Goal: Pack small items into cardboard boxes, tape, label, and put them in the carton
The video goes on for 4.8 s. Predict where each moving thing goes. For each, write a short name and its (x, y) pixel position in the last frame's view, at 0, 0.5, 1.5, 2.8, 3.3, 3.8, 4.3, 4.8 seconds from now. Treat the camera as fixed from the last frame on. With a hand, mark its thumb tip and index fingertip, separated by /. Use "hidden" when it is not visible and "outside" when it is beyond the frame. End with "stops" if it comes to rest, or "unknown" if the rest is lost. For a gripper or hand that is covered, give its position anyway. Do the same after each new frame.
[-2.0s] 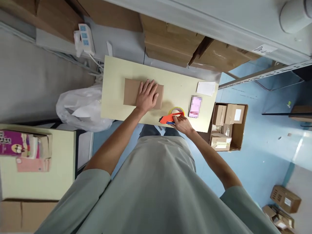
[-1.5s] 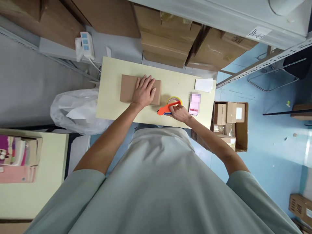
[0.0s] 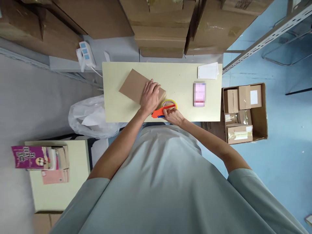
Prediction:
small brown cardboard box: (142, 90) (144, 89) (138, 88) (137, 82) (143, 82) (143, 81) (142, 86) (145, 91)
orange and blue tape dispenser: (165, 110) (179, 89) (152, 106) (162, 101) (178, 98) (173, 88) (162, 102) (179, 97)
left hand: (159, 92)/(163, 85) (157, 92)/(160, 88) (150, 85)/(151, 76) (153, 87)/(154, 81) (156, 94)/(160, 88) (157, 93)/(160, 88) (152, 78)/(150, 71) (159, 93)/(162, 88)
right hand: (161, 116)/(165, 111) (177, 93)/(180, 90) (154, 110)/(151, 110) (165, 103)/(161, 101) (179, 101)/(177, 99) (175, 92)/(173, 90) (166, 105)/(161, 102) (179, 101)/(177, 99)

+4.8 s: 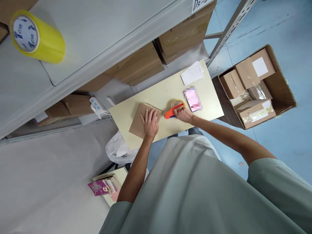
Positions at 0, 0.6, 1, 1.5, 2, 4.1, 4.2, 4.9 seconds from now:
small brown cardboard box: (145, 122) (145, 123) (145, 126) (139, 137) (139, 137) (155, 129) (154, 127) (153, 117)
orange and blue tape dispenser: (175, 110) (169, 104) (169, 103) (134, 43) (101, 5) outside stops
left hand: (156, 117)/(157, 110) (158, 118)/(159, 110) (162, 120)/(163, 113) (132, 91)/(116, 63) (81, 109)/(38, 84) (144, 132)/(149, 130) (143, 132)/(146, 127) (137, 129)/(141, 124)
right hand: (177, 114)/(174, 111) (172, 108)/(171, 106) (166, 109)/(170, 104) (128, 62)/(141, 42) (103, 18)/outside (167, 121)/(169, 122) (167, 122)/(169, 120) (179, 123)/(177, 120)

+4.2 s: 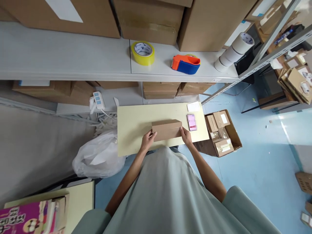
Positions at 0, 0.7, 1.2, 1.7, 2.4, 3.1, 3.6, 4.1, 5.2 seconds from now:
small brown cardboard box: (167, 130) (163, 125) stops
white adhesive label: (194, 107) (194, 107) (194, 107) (193, 106) (192, 106) (192, 103) (184, 105) (183, 107) (208, 109)
left hand: (156, 132)/(156, 131) (152, 128)/(155, 126) (184, 118)/(184, 119) (187, 110)/(185, 107) (188, 107)/(185, 107) (188, 100)/(185, 104) (179, 101)/(178, 106) unknown
right hand: (181, 127)/(178, 129) (184, 133)/(182, 131) (200, 117)/(198, 117) (196, 110)/(196, 110) (198, 106)/(196, 109) (189, 106)/(187, 105) (185, 102)/(189, 107) (184, 103)/(187, 107) (212, 109)/(211, 111)

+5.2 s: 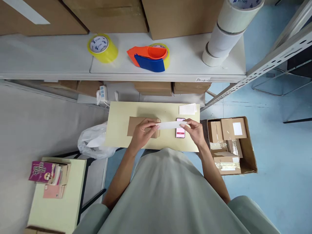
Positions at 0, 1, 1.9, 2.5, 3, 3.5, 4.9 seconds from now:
white adhesive label: (171, 125) (165, 131) (148, 137) (123, 133) (99, 140) (100, 141) (131, 133)
white label backing paper: hidden hidden (133, 139) (52, 123) (2, 113) (20, 120) hidden
left hand: (159, 126)/(159, 125) (154, 139)/(153, 143) (138, 142)/(139, 144) unknown
right hand: (181, 125)/(183, 127) (181, 130)/(177, 133) (161, 134)/(163, 136) (129, 136)/(135, 139) (108, 144)/(117, 148) (109, 142)/(117, 145) (145, 134)/(148, 137)

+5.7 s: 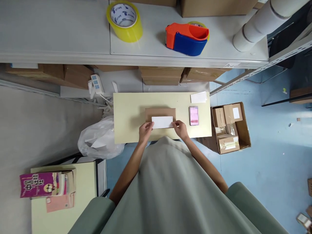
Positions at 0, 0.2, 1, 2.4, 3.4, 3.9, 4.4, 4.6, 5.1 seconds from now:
left hand: (154, 121)/(153, 124) (152, 118)/(152, 120) (152, 118)/(152, 120) (151, 118)/(151, 121) (152, 123)/(150, 121) (152, 124)/(149, 121) (151, 125)/(149, 122) (150, 125)/(146, 122) (149, 133)/(146, 125)
right hand: (172, 122)/(173, 125) (171, 119)/(170, 121) (172, 121)/(170, 122) (157, 122)/(158, 123) (150, 113)/(156, 120) (149, 115)/(156, 121) (171, 118)/(175, 126) (170, 115)/(176, 119) (170, 133)/(172, 127)

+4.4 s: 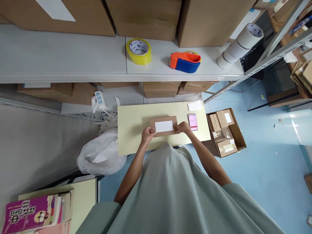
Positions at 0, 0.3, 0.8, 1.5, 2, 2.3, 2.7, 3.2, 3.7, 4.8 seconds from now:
small brown cardboard box: (164, 126) (164, 125) (165, 127) (169, 135) (170, 133) (169, 132) (184, 130) (221, 131) (228, 139) (224, 141)
white adhesive label: (164, 126) (164, 126) (164, 124) (172, 127) (177, 132) (178, 131) (206, 128) (239, 124) hidden hidden
left hand: (155, 133)/(154, 130) (155, 132)/(150, 130) (155, 139)/(151, 132) (158, 132)/(157, 138) (170, 139)/(166, 140) unknown
right hand: (174, 125)/(178, 131) (173, 121)/(177, 125) (175, 136)/(176, 132) (183, 134)/(184, 135) (184, 129)/(188, 131) (183, 125)/(185, 129) (210, 128)/(207, 124) (250, 133)/(242, 133) (246, 130)/(244, 129) (239, 132)/(232, 132)

